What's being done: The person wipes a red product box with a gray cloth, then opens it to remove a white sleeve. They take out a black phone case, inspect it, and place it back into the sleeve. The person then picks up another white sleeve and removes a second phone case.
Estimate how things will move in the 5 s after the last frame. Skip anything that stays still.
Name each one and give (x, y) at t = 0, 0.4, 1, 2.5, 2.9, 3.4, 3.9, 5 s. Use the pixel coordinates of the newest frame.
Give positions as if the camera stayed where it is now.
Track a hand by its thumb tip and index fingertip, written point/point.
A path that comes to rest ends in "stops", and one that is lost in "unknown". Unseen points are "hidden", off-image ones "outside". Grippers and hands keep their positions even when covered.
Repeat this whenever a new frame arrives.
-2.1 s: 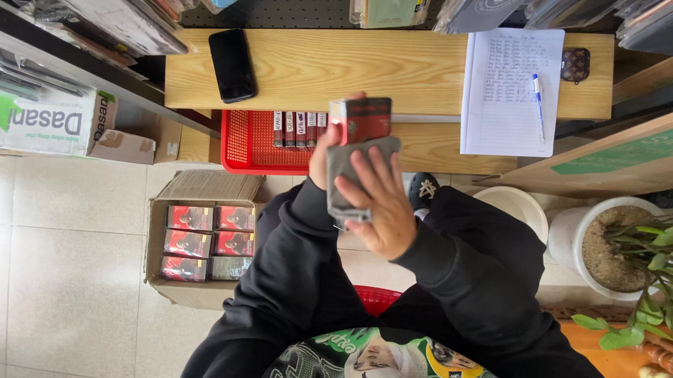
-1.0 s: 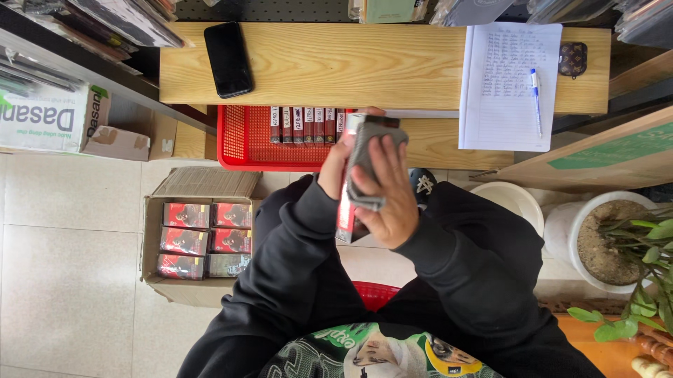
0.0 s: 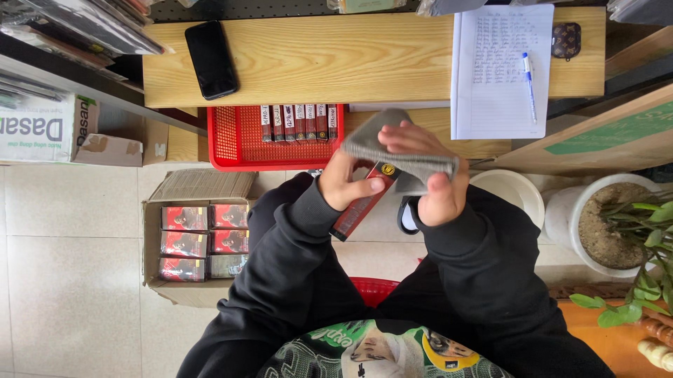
red product box with gorilla picture: (365, 194) (362, 193) (365, 162) (331, 113) (301, 108) (316, 121) (317, 124) (302, 108)
gray cloth: (400, 152) (398, 151) (427, 147) (412, 140) (379, 155) (400, 145) (408, 148) (395, 148)
left hand: (386, 188)/(394, 140) (376, 195)/(381, 136) (343, 140)/(360, 111) (356, 139)/(348, 138) (331, 129)/(323, 108) (353, 143)/(332, 111) (356, 153)/(332, 119) (332, 136)/(322, 107)
right hand: (447, 183)/(388, 153) (430, 213)/(387, 167) (463, 165)/(424, 121) (428, 140)/(409, 112) (387, 176)/(385, 135) (396, 158)/(396, 117) (417, 150)/(408, 124) (401, 168)/(393, 126)

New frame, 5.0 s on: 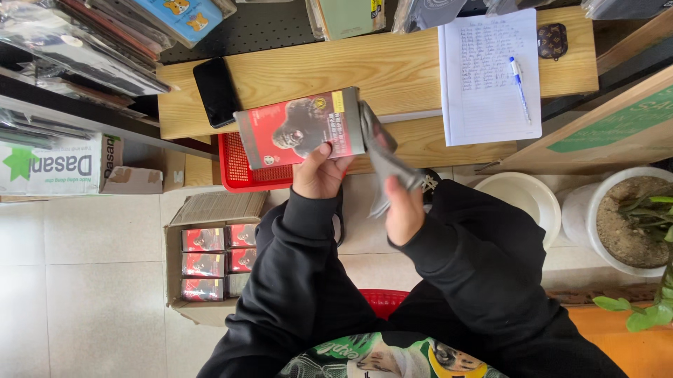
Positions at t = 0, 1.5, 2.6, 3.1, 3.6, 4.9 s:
red product box with gorilla picture: (301, 128) (344, 134) (352, 140) (322, 126) (377, 168) (385, 150)
gray cloth: (387, 160) (431, 118) (370, 166) (395, 175) (410, 131) (426, 137)
left hand: (331, 152)/(320, 126) (324, 161)/(331, 123) (333, 142)/(349, 132) (306, 128)/(317, 116) (376, 165)/(371, 129) (384, 168)/(352, 124)
right hand: (394, 179)/(384, 139) (436, 164)/(429, 112) (375, 225)/(349, 179) (448, 158)/(401, 137) (396, 169)/(408, 111) (459, 125)/(425, 92)

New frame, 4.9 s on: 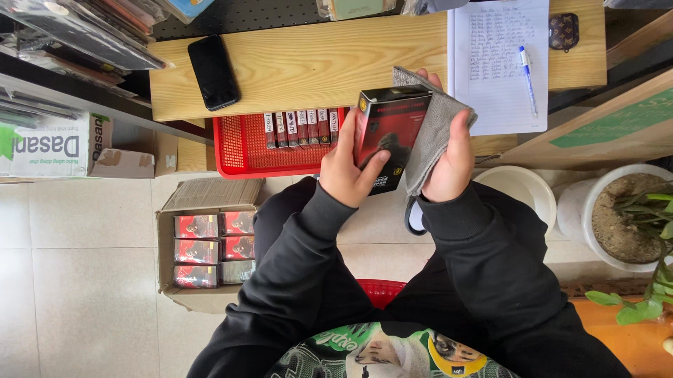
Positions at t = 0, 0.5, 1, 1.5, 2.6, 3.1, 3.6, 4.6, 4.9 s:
red product box with gorilla picture: (389, 139) (347, 125) (299, 106) (292, 103) (378, 179) (316, 129) (328, 121) (373, 161) (349, 143)
gray cloth: (433, 126) (392, 160) (364, 178) (375, 173) (394, 124) (333, 190) (341, 173) (392, 125) (361, 145)
left hand: (387, 157)/(356, 110) (345, 137)/(309, 103) (288, 111)/(267, 91) (282, 109)/(277, 98) (388, 167)/(366, 115) (299, 125)/(291, 96) (316, 124)/(300, 94) (378, 151)/(352, 106) (356, 138)/(328, 101)
right hand: (469, 114)/(434, 79) (392, 146)/(382, 121) (370, 156)/(350, 141) (382, 163)/(353, 148) (389, 178)/(373, 125) (337, 241)/(311, 205) (356, 213)/(329, 180) (392, 154)/(402, 102) (360, 181)/(359, 132)

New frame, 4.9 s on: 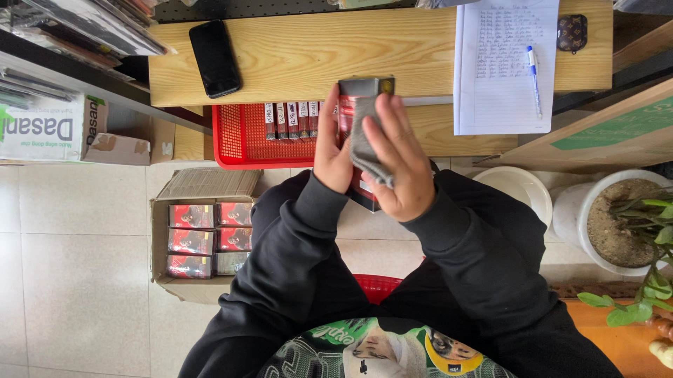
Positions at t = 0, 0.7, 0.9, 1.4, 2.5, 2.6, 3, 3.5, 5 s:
red product box with gorilla picture: (355, 136) (306, 102) (324, 111) (370, 144) (300, 106) (297, 108) (328, 110) (378, 165) (333, 121)
gray cloth: (369, 139) (339, 194) (406, 158) (383, 144) (370, 196) (381, 183) (341, 173) (413, 110) (413, 70)
left hand: (362, 132)/(335, 93) (289, 99)/(272, 80) (309, 105)/(281, 79) (367, 129)/(349, 94) (284, 104)/(291, 90) (274, 102)/(297, 86) (287, 106)/(338, 87) (377, 149)/(404, 138) (302, 124)/(325, 111)
right hand: (367, 175)/(368, 125) (357, 212)/(330, 190) (446, 144)/(410, 123) (394, 182)/(367, 145) (386, 188)/(349, 175) (410, 158)/(384, 148) (330, 227)/(313, 179) (386, 157)/(390, 106) (392, 97)/(396, 73)

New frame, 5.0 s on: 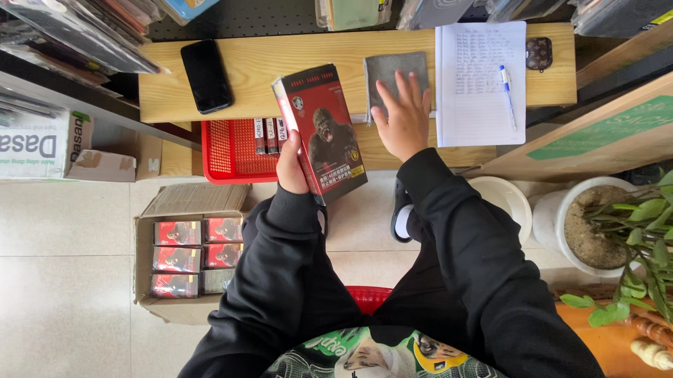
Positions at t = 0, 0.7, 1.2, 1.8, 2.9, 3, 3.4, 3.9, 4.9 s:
red product box with gorilla picture: (321, 134) (320, 139) (343, 143) (320, 120) (362, 106) (360, 100) (329, 92) (334, 102) (341, 86)
left hand: (291, 139)/(312, 126) (302, 140)/(308, 112) (344, 155)/(325, 154) (347, 146)/(295, 94) (371, 140)/(358, 95) (368, 137)/(352, 77) (350, 123)/(298, 68) (347, 106)/(308, 84) (320, 108)/(292, 80)
right hand: (376, 112)/(379, 89) (380, 109)/(387, 86) (374, 133)/(362, 116) (343, 162)/(349, 102) (394, 91)/(394, 77) (383, 104)/(373, 94) (340, 125)/(356, 122) (342, 120)/(353, 108) (401, 77)/(367, 87)

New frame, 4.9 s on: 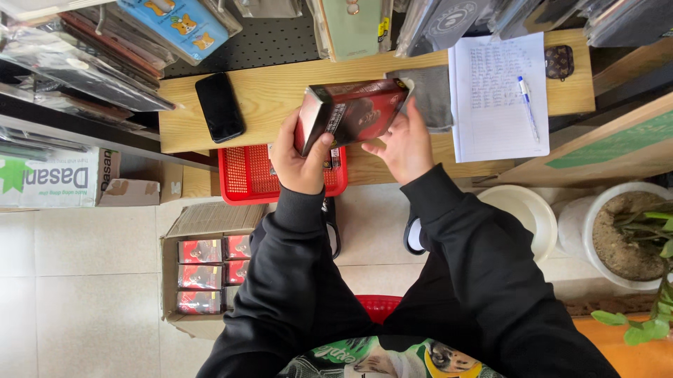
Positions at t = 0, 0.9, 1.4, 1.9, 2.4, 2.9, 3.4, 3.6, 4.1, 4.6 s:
red product box with gorilla picture: (352, 113) (296, 101) (298, 105) (296, 104) stops
stack of white sleeves: hidden (416, 95) (393, 112) (389, 116) (374, 119) (353, 101) (349, 96) (345, 100) (353, 100) (354, 100)
left hand: (331, 138)/(303, 112) (296, 132)/(284, 142) (299, 134)/(289, 151) (299, 131)/(287, 152) (382, 134)/(343, 96) (379, 114)/(323, 89) (378, 117)/(329, 96) (374, 116)/(326, 103) (373, 145)/(342, 124) (372, 142)/(339, 127)
right hand: (412, 101)/(378, 112) (458, 85)/(455, 94) (429, 99)/(430, 107) (422, 105)/(425, 113) (367, 127)/(379, 124) (363, 120)/(375, 125) (380, 113)/(381, 103) (374, 155)/(377, 130) (367, 128)/(368, 123) (372, 134)/(379, 134)

